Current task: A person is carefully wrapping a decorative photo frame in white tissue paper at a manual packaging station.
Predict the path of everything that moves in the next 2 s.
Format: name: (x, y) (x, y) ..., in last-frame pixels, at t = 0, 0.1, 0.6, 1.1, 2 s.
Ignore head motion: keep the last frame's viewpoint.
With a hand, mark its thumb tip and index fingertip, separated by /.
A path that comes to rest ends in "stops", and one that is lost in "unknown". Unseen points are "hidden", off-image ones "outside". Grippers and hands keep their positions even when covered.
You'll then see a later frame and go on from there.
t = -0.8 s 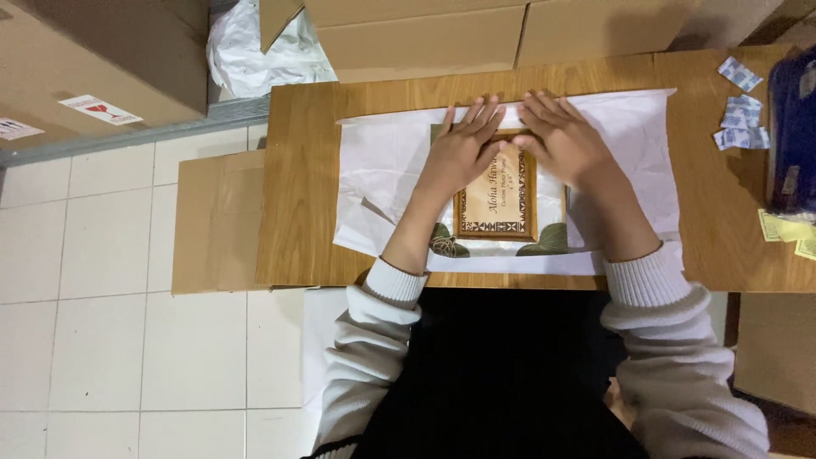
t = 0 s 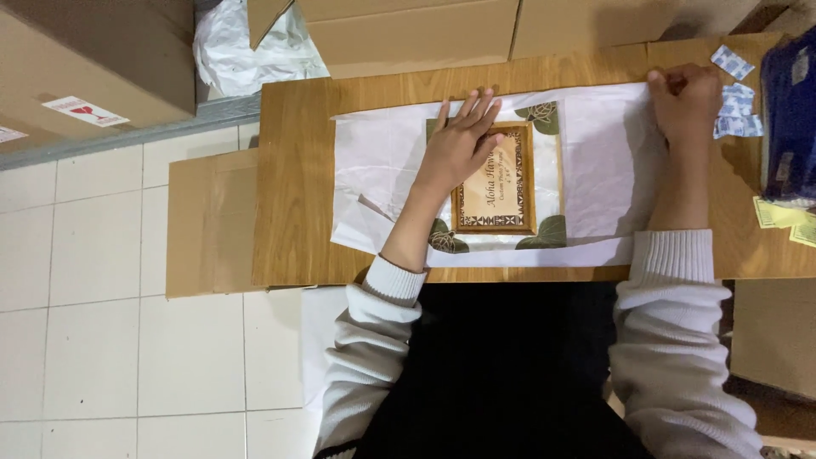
right hand: (654, 71)/(659, 80) (651, 74)/(658, 84) (649, 79)/(671, 75) (559, 108)/(566, 62) (509, 130)/(504, 92)

